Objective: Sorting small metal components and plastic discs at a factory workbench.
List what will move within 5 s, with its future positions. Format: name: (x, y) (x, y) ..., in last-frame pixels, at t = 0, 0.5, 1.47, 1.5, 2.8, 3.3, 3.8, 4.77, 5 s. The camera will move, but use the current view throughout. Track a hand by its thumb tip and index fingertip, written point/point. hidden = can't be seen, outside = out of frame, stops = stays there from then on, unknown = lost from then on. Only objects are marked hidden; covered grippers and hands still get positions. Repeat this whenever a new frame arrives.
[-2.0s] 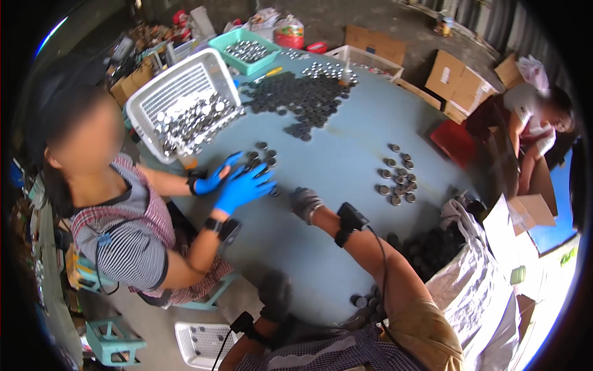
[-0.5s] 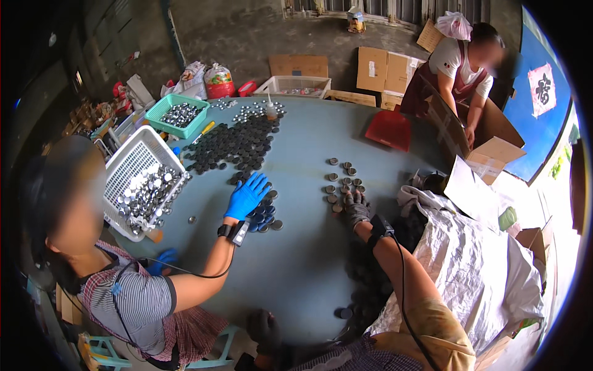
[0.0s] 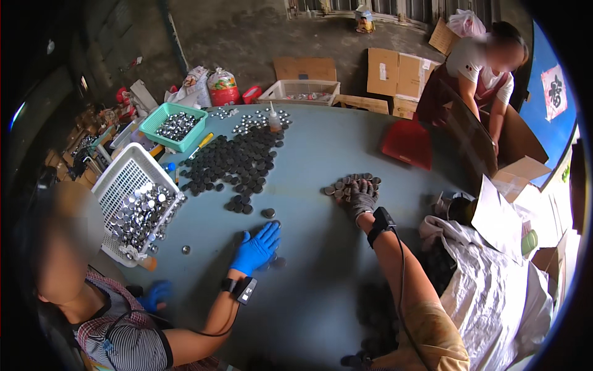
first bunch of round metal caps: (353, 186) (359, 174) stops
second bunch of round metal caps: (256, 239) (256, 239) (306, 202) (305, 202) (332, 181) (345, 177) (359, 173) hidden hidden
left hand: (253, 228)/(275, 218) (254, 247)/(282, 246) (275, 360)/(266, 356) (275, 359)/(267, 357) (207, 230)/(213, 223) (239, 230)/(240, 231) (240, 287)/(233, 277) (274, 358)/(269, 362) (275, 356)/(270, 358)
right hand: (338, 201)/(353, 181) (328, 203)/(330, 184) (327, 218)/(329, 201) (321, 227)/(322, 209) (293, 188)/(292, 180) (327, 199)/(329, 184) (351, 192)/(353, 177) (308, 261)/(309, 246) (308, 262)/(309, 247)

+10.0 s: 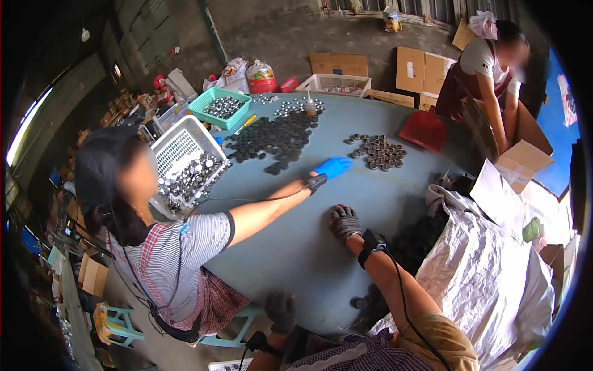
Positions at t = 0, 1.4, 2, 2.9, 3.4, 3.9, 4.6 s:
bunch of black plastic discs: hidden hidden hidden (414, 230) (428, 232) (402, 230) (388, 234)
left hand: (293, 296)/(287, 294) (291, 294)/(287, 295) (294, 297)/(289, 295) (400, 235)/(397, 221) (418, 236)/(421, 221) (405, 229)/(403, 219) (388, 229)/(387, 217)
right hand: (331, 222)/(333, 211) (328, 226)/(331, 213) (374, 230)/(376, 219) (426, 205)/(430, 199) (445, 206)/(450, 201) (407, 209)/(415, 202) (388, 223)/(391, 216)

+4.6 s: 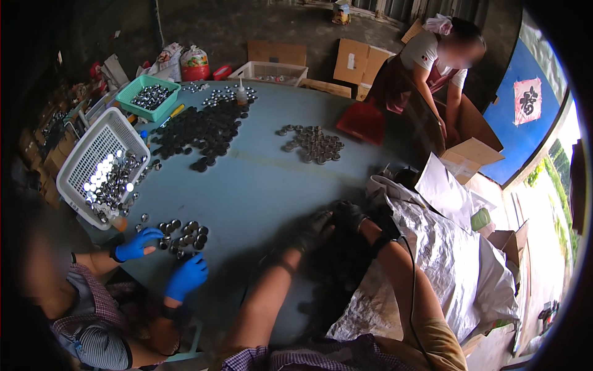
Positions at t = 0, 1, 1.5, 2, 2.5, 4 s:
bunch of black plastic discs: (332, 232) (285, 291) (278, 287) stops
left hand: (332, 226)/(330, 213) (282, 290)/(274, 276) (286, 320)/(277, 311) (306, 327)/(303, 322) (306, 317)/(310, 314) (308, 333)/(307, 329)
right hand: (331, 218)/(333, 210) (277, 274)/(271, 261) (285, 272)/(281, 260) (314, 316)/(308, 306) (328, 337)/(326, 330) (331, 345)/(333, 335)

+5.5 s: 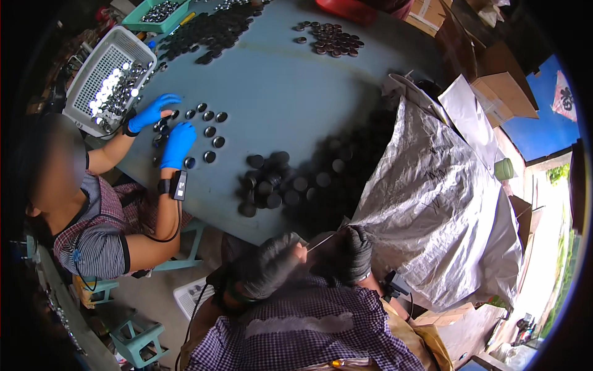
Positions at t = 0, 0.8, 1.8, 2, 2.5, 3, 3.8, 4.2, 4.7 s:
white woven sack: (435, 195) (435, 195) (439, 203) (439, 204) (412, 216) stops
thin white thread: (321, 242) (238, 304) hidden hidden hidden hidden hidden hidden hidden
left hand: (304, 255)/(304, 258) (213, 292)/(216, 298) (218, 266)/(200, 261) (217, 268)/(203, 262) (214, 263)/(210, 264) (210, 260)/(205, 259) (233, 246)/(230, 239) (220, 254)/(213, 248) (195, 266)/(207, 251)
right hand: (324, 250)/(339, 233) (345, 229)/(346, 222) (385, 182)/(382, 176) (395, 178)/(393, 172) (356, 232)/(347, 223) (295, 257)/(287, 240) (287, 258)/(285, 250) (283, 265)/(280, 257) (232, 255)/(232, 251)

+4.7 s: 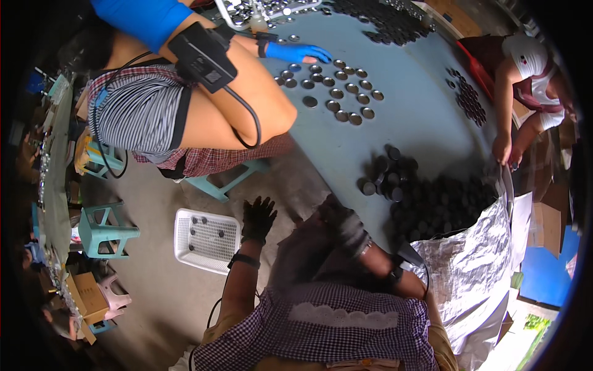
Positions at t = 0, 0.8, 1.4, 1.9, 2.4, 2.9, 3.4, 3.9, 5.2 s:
black plastic disc: hidden hidden (368, 188) (368, 188) (368, 188) (366, 188) (365, 214) (366, 221) (355, 213)
left hand: (242, 203)/(260, 196) (248, 194)/(285, 173) (297, 191)/(336, 162) (322, 204)/(360, 175) (347, 209)/(371, 205) (362, 196)/(365, 176) (359, 226)/(363, 205) (360, 232)/(366, 211) (349, 216)/(352, 204)
right hand: (320, 219)/(323, 215) (304, 211)/(298, 202) (309, 241)/(302, 224) (326, 246)/(320, 229) (366, 237)/(367, 218) (338, 251)/(336, 236) (380, 227)/(388, 206) (383, 228)/(383, 214) (361, 228)/(370, 216)

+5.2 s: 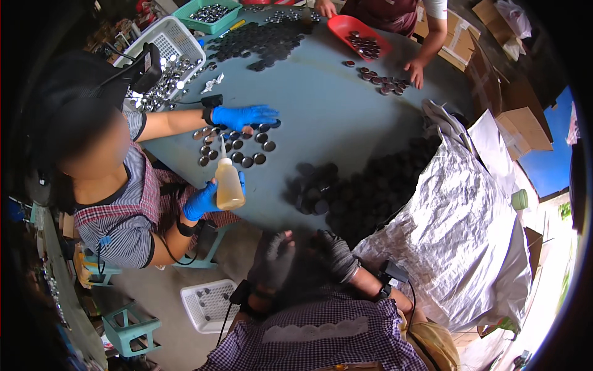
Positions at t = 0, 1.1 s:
black plastic disc: (292, 241) (317, 196)
left hand: (292, 244)/(289, 233) (322, 201)/(313, 179)
right hand: (307, 250)/(312, 235) (332, 244)/(333, 229)

